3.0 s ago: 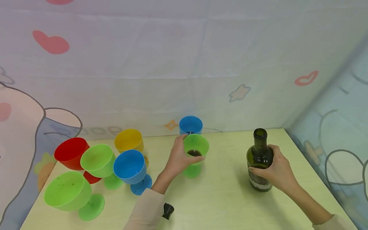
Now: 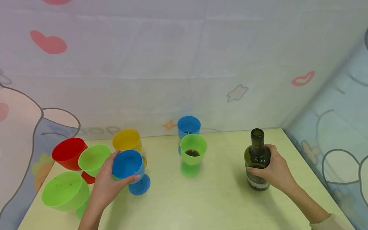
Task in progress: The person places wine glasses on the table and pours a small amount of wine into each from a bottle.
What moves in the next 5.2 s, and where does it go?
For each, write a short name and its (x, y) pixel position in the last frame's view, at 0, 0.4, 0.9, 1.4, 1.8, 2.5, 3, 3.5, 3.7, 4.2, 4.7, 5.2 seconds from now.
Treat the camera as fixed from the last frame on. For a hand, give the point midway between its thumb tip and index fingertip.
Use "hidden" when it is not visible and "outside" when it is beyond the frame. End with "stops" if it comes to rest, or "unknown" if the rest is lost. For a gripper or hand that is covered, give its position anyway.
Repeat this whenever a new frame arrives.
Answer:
blue plastic goblet: (131, 171) (131, 171) (131, 171) (137, 172) (149, 172) (170, 172) (183, 175) (185, 177) stops
dark green wine bottle: (258, 162) (258, 162) (257, 163) (257, 163) (257, 162) (253, 163) (251, 168) (249, 168) (249, 168) (248, 166) (247, 164) (247, 160)
left hand: (130, 159) (130, 159) (130, 159) (135, 158) (148, 158) (171, 160) (184, 166) (186, 169) stops
right hand: (250, 153) (251, 154) (250, 155) (250, 155) (250, 155) (245, 158) (240, 163) (237, 166) (236, 167) (234, 164) (232, 162) (231, 158)

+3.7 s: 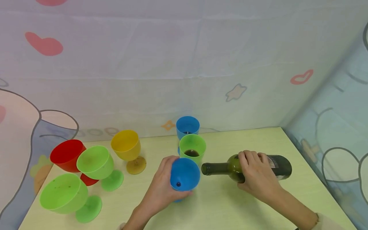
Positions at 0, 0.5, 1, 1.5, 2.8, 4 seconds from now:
dark green wine bottle: (248, 168) (247, 166) (247, 163) (247, 159) (251, 153) hidden
right hand: (235, 166) (233, 164) (231, 162) (230, 158) (232, 147) unknown

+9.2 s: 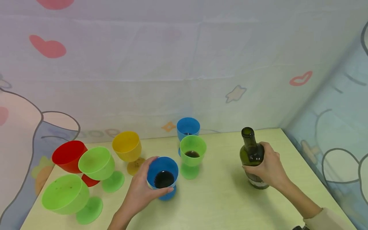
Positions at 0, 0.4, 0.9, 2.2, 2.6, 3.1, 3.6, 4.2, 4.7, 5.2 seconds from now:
blue plastic goblet: (163, 178) (163, 174) hidden (166, 143) (166, 139) stops

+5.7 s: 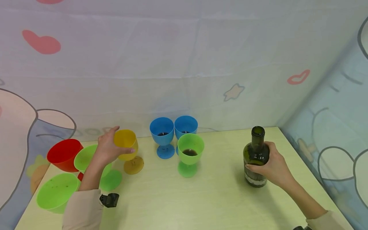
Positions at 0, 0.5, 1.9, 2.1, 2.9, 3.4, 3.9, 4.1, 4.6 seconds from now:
yellow plastic goblet: (127, 149) (127, 150) (149, 162) (153, 164) (165, 174) (170, 176) (176, 177) (177, 178) (179, 179)
dark green wine bottle: (256, 158) (256, 159) (251, 161) (249, 162) (247, 162) (247, 161) (243, 163) stops
left hand: (129, 136) (128, 137) (149, 149) (153, 152) (166, 161) (173, 164) (179, 167) (180, 167) (182, 169)
right hand: (249, 152) (249, 152) (243, 155) (241, 156) (239, 157) (240, 156) (237, 160) (235, 161) (230, 163)

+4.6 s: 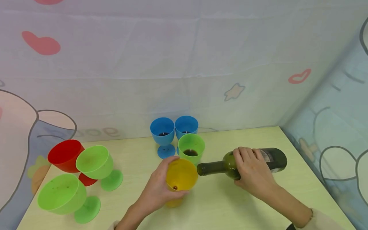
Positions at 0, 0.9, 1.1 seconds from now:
right hand: (231, 163) (229, 154) unknown

